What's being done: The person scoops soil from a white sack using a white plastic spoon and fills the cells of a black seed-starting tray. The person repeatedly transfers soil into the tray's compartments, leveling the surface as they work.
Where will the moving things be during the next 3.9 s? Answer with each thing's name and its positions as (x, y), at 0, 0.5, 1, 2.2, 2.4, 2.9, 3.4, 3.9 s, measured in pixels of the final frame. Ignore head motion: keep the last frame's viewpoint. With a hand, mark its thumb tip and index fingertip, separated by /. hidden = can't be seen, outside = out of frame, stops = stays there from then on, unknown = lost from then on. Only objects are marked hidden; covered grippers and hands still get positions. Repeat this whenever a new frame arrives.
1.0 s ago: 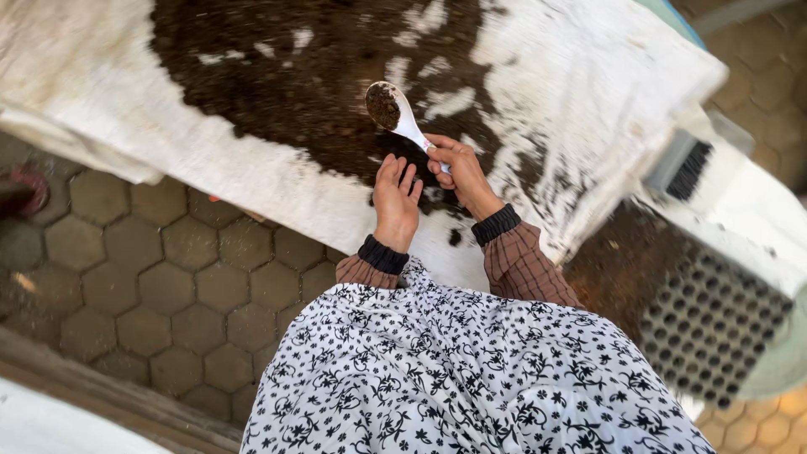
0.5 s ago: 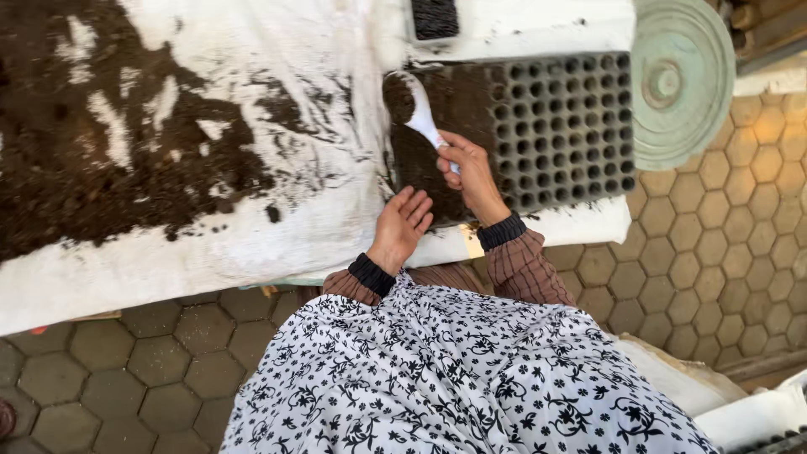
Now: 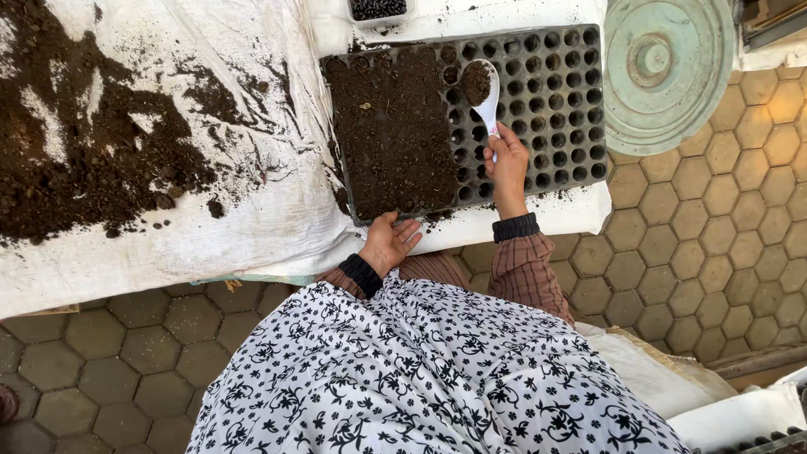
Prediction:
white plastic spoon: (487, 107) (484, 99) (489, 105) (480, 107) (484, 110) (486, 103) (345, 144) (103, 198)
left hand: (395, 215)/(400, 214) (395, 217)/(397, 213) (396, 217)/(398, 214) (397, 217)/(399, 214) (398, 217)/(399, 214) (398, 217)/(401, 215) (377, 205)/(393, 199) (197, 203)/(203, 196)
right hand: (493, 138)/(493, 121) (490, 130)/(492, 110) (493, 141)/(495, 121) (496, 145)/(498, 123) (500, 143)/(504, 123) (496, 132)/(497, 115) (371, 166)/(366, 160) (136, 206)/(134, 197)

